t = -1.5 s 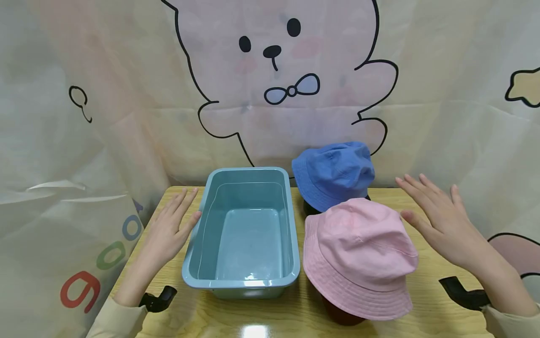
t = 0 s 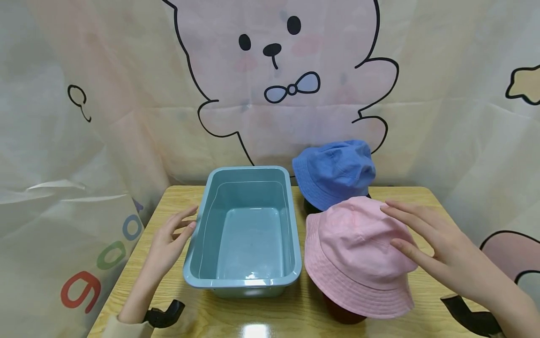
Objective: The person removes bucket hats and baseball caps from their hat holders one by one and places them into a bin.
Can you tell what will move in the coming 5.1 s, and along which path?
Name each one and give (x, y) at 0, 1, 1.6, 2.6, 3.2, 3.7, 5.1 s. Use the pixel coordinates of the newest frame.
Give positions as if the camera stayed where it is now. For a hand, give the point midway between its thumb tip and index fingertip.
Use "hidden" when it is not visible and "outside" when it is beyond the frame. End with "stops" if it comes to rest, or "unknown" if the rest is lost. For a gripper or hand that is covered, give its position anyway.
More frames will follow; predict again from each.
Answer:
pink bucket hat: (361, 255) (361, 255) (361, 255) (361, 254) (362, 254) (365, 253) (367, 240)
left hand: (199, 216) (198, 227) (197, 229) (196, 234) stops
right hand: (395, 231) (396, 231) (398, 231) (399, 230) (398, 229) (398, 223) (399, 198)

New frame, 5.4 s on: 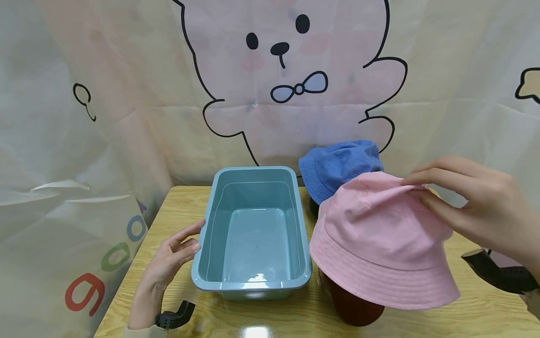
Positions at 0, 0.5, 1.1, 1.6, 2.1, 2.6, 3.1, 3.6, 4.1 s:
pink bucket hat: (382, 238) (373, 233) (360, 226) (344, 221) (327, 220) (314, 220) (299, 210) (284, 213) (269, 218)
right hand: (418, 193) (408, 180) (391, 170) (367, 166) (340, 166) (322, 167) (302, 159) (283, 162) (263, 170)

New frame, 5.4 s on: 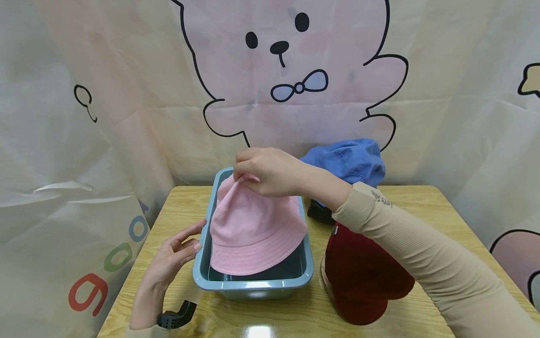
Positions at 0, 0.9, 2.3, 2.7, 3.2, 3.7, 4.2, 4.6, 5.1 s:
pink bucket hat: (256, 226) (251, 234) (256, 244) stops
right hand: (243, 183) (237, 195) (256, 207) (261, 209) (265, 213) (266, 219) (272, 216) (281, 214) (295, 217)

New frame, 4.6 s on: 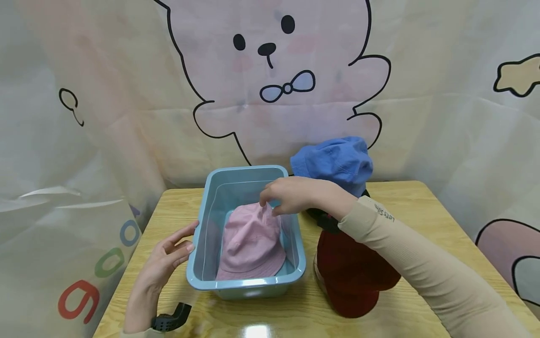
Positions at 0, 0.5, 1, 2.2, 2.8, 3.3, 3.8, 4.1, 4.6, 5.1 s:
dark red baseball cap: (354, 263) (354, 263) (354, 263) (354, 263) (354, 263) (354, 263) (354, 263) (354, 263) (372, 251) (376, 250)
right hand: (272, 212) (285, 214) (304, 207) (365, 222) (388, 235) (396, 245) (396, 249) (396, 252) (398, 253) (401, 255)

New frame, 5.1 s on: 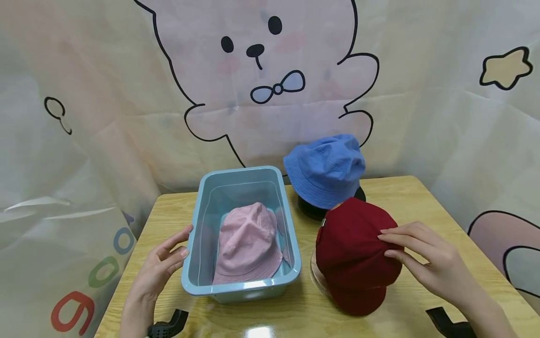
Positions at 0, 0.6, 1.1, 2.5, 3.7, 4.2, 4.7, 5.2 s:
dark red baseball cap: (358, 253) (357, 249) (356, 244) (363, 237) (354, 246) (341, 243) (320, 232) (286, 222)
right hand: (391, 252) (389, 231) (386, 214) (392, 202) (390, 205) (364, 190) (327, 179) (302, 175)

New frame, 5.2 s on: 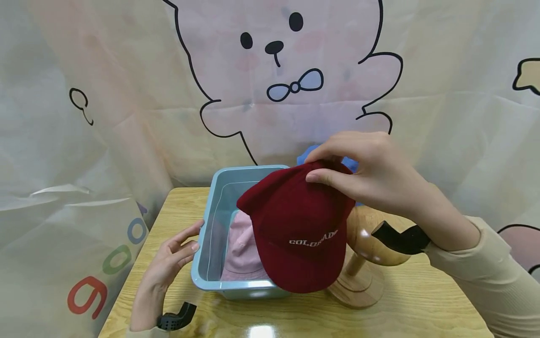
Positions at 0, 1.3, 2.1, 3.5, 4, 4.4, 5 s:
dark red baseball cap: (299, 223) (255, 222) (254, 240) (256, 233) stops
right hand: (318, 176) (256, 183) (248, 217) (258, 190) (256, 189) (257, 190) (259, 192)

